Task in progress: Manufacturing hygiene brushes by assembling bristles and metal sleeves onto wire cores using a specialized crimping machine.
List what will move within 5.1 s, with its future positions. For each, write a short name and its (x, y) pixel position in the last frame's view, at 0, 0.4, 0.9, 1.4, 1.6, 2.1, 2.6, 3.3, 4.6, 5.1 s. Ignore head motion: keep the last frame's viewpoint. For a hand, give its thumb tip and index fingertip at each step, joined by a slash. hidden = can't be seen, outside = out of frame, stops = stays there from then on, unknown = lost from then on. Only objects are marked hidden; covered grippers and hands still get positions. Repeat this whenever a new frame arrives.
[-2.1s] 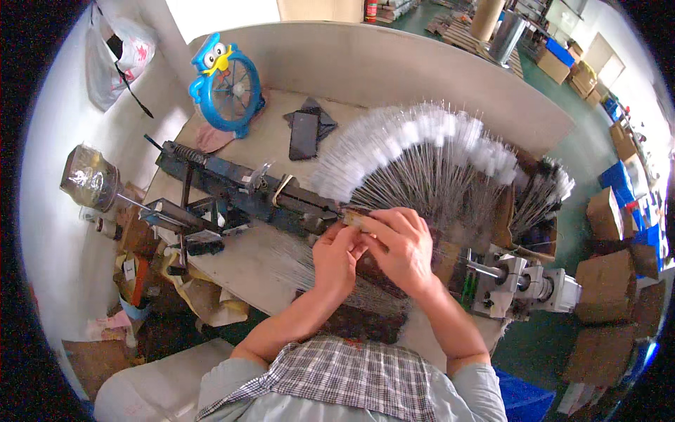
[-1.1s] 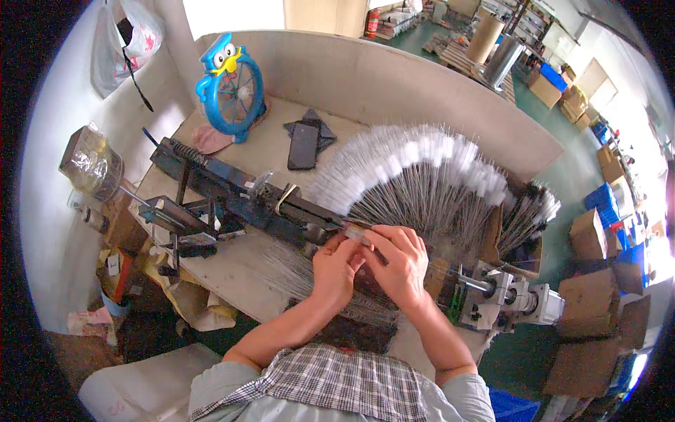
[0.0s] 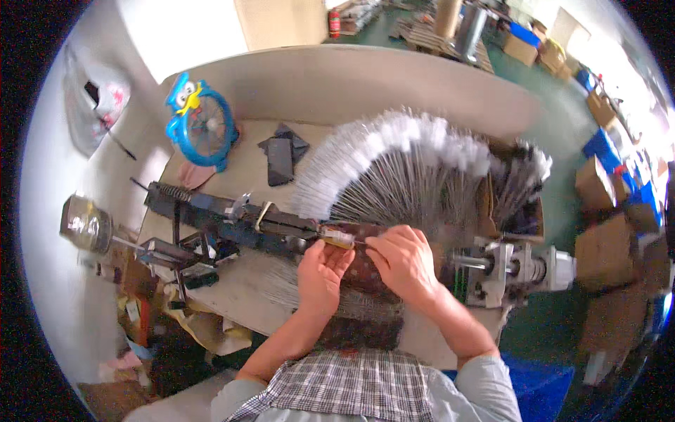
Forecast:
white-taped clamp lever handle: hidden (323, 267) (323, 267) (323, 267) (323, 267) (277, 261) (274, 257) (274, 257) (320, 268) (322, 267)
wire-core brush with white bristles: (359, 243) (384, 247) (384, 247) (384, 247) (384, 247) (384, 247) (384, 247) hidden hidden hidden
wire-core brush with white bristles: hidden hidden hidden hidden hidden (422, 300) (521, 274) (422, 252) (341, 226) (318, 230)
left hand: (324, 243)/(334, 237) (270, 274)/(274, 266) (166, 293)/(172, 293) (205, 296)/(212, 294) (254, 290)/(260, 285) (263, 259)/(290, 274) (381, 289)/(387, 286) (412, 236)/(415, 218) (322, 260)/(322, 263) (322, 258)/(331, 257)
right hand: (372, 252)/(372, 243) (418, 287)/(416, 275) (406, 356)/(397, 341) (419, 331)/(416, 323) (430, 309)/(431, 299) (438, 319)/(432, 307) (541, 286)/(538, 277) (439, 254)/(435, 249) (355, 231)/(351, 223) (322, 238)/(326, 233)

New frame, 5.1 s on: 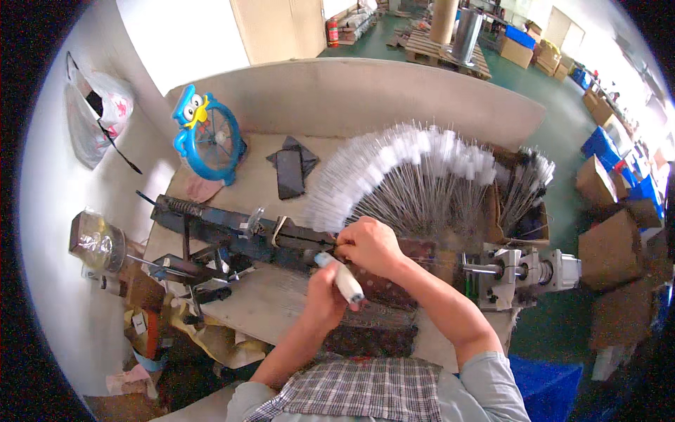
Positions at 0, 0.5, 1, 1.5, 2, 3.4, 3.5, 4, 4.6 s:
white-taped clamp lever handle: (344, 280) (342, 281) (327, 272) (334, 275) stops
brass bristle holder clip: (357, 256) (357, 256) (357, 256) (357, 256) (357, 256) (395, 258) (396, 261) (375, 249) (359, 247)
wire-core brush with white bristles: (335, 243) (395, 255) stops
left hand: (342, 270)/(350, 269) (349, 274)/(348, 275) (347, 282)/(337, 274) (333, 295)/(336, 288) (286, 282)/(328, 282) (377, 261)/(382, 263) (377, 260)/(385, 262) (351, 256)/(356, 258) (334, 249)/(354, 251)
right hand: (341, 250)/(344, 246) (432, 194)/(412, 218) (527, 208)/(526, 242) (466, 222)/(463, 269) (323, 334)/(325, 338) (406, 262)/(403, 251) (407, 265)/(403, 252) (389, 253)/(390, 243) (360, 256)/(362, 241)

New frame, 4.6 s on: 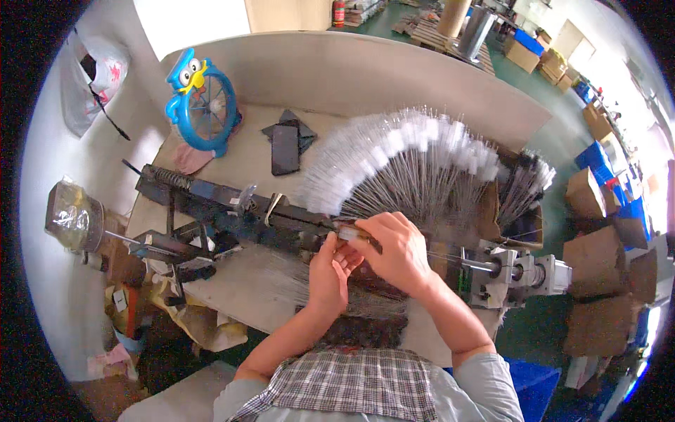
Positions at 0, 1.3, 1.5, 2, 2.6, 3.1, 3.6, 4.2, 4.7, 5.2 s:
white-taped clamp lever handle: (328, 262) (328, 262) (328, 262) (328, 262) (328, 262) (328, 262) (328, 262) (311, 260) (259, 245) (259, 245)
brass bristle holder clip: (356, 233) (353, 237) (353, 236) (352, 236) (347, 240) (351, 246) (351, 246) (351, 246) (351, 246) hidden
wire-core brush with white bristles: (359, 235) (354, 239) (354, 237) (353, 237) (375, 243) (407, 248) (407, 248) (407, 248) (407, 248) (367, 212)
wire-core brush with white bristles: hidden hidden hidden hidden hidden hidden hidden (417, 303) (498, 259) (430, 255)
left hand: (329, 234)/(350, 236) (345, 241)/(350, 235) (344, 241)/(350, 233) (349, 242)/(352, 236) (312, 240)/(340, 232) (201, 278)/(209, 276) (186, 285)/(194, 281) (301, 247)/(325, 256) (418, 284)/(422, 275) (388, 221)/(385, 221)
right hand: (357, 243)/(360, 227) (365, 249)/(362, 234) (364, 251)/(361, 231) (365, 249)/(365, 233) (380, 259)/(378, 246) (413, 306)/(412, 298) (435, 317)/(433, 312) (438, 318)/(432, 310) (513, 270)/(512, 255) (451, 258)/(452, 253)

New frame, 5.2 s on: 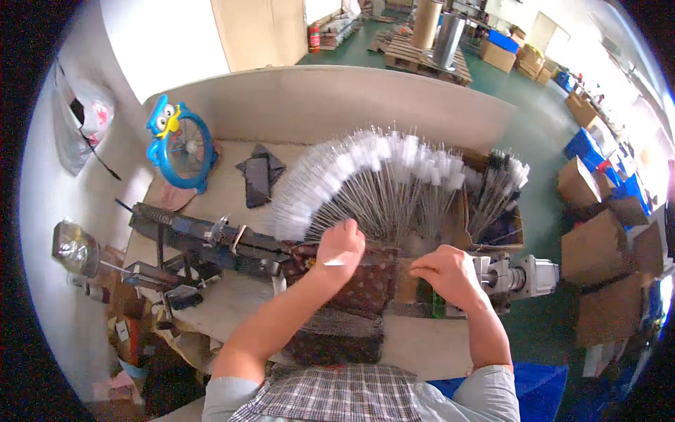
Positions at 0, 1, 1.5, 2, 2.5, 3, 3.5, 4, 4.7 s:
white-taped clamp lever handle: (280, 285) (300, 289) (287, 283) stops
brass bristle holder clip: hidden hidden (307, 266) (325, 283) (345, 267) (346, 276) (322, 260) (319, 261) (312, 257)
wire-core brush with white bristles: (401, 270) (303, 252) (366, 262) (366, 262) (366, 262) (366, 262) (366, 262) (323, 257) (315, 257)
left hand: (353, 241)/(351, 241) (301, 278)/(299, 290) (306, 292)/(297, 289) (202, 288)/(214, 290) (256, 300)/(257, 299) (330, 265)/(338, 265) (306, 262)/(319, 267) (301, 262)/(311, 259) (308, 263)/(310, 262)
right hand: (413, 272)/(415, 267) (303, 258)/(308, 257) (315, 275)/(314, 259) (327, 287)/(329, 279) (348, 267)/(346, 256) (358, 273)/(355, 263) (323, 256)/(324, 250) (318, 265)/(319, 246) (322, 268)/(315, 254)

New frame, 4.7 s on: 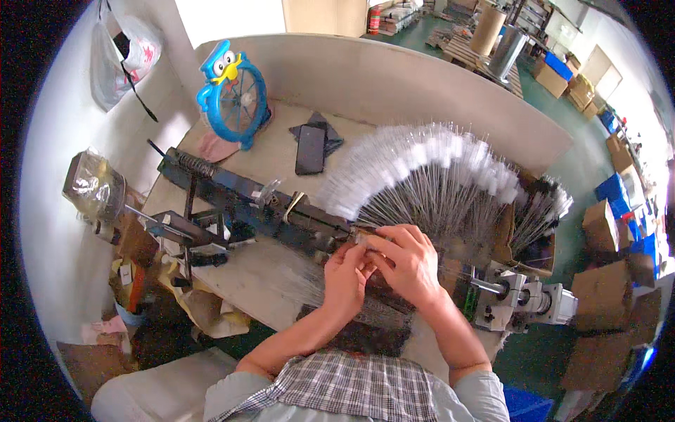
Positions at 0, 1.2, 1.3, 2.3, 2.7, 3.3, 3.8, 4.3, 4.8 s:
brass bristle holder clip: (364, 241) (368, 242) (368, 242) (364, 245) (364, 255) stops
wire-core brush with white bristles: (363, 241) (368, 241) (368, 242) (383, 256) (418, 261) stops
black bristle feeder lever: (187, 268) (187, 268) (187, 268) (187, 268) (187, 268) (168, 258) (184, 268) stops
left hand: (360, 246)/(361, 245) (357, 245)/(362, 242) (358, 245)/(363, 242) (327, 239)/(362, 237) (331, 263)/(340, 252) (160, 261)/(170, 264) (328, 276)/(368, 291) (320, 270)/(334, 271) (280, 258)/(313, 272)
right hand: (376, 254)/(374, 238) (378, 257)/(379, 239) (379, 257)/(381, 240) (392, 266)/(393, 258) (470, 245)/(437, 258) (513, 276)/(464, 321) (426, 364)/(407, 374) (412, 337)/(411, 333) (439, 338)/(436, 331)

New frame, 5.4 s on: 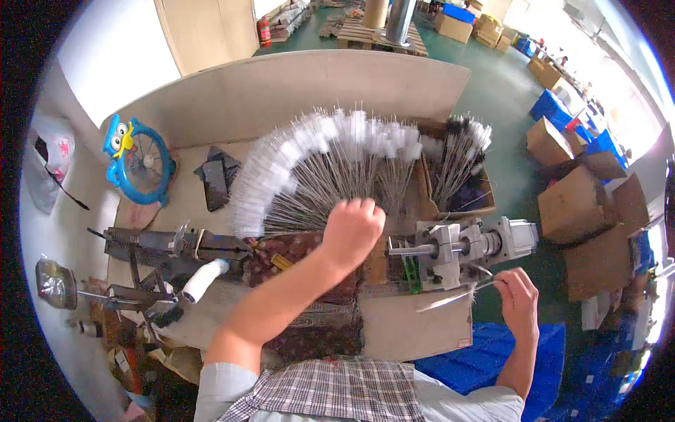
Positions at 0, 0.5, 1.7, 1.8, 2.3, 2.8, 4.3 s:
white-taped clamp lever handle: (205, 280) (205, 280) (205, 280) (205, 280) (222, 283) (264, 287) (264, 286)
brass bristle holder clip: (282, 262) (282, 262) (282, 262) (282, 262) (282, 262) (282, 262) (291, 287)
thin wire core: (459, 296) (411, 199) (263, 242) (261, 244) (266, 246) (276, 254) (314, 254)
left hand: (371, 221)/(370, 222) (302, 251)/(301, 237) (250, 279)/(260, 263) (254, 286)/(264, 274) (222, 268)/(247, 269) (277, 275)/(279, 276) (192, 295)/(199, 296)
right hand: (495, 285)/(497, 281) (452, 222)/(444, 212) (276, 261)/(277, 260) (271, 256)/(272, 254) (269, 252)/(274, 248) (297, 267)/(287, 262) (310, 285)/(301, 277)

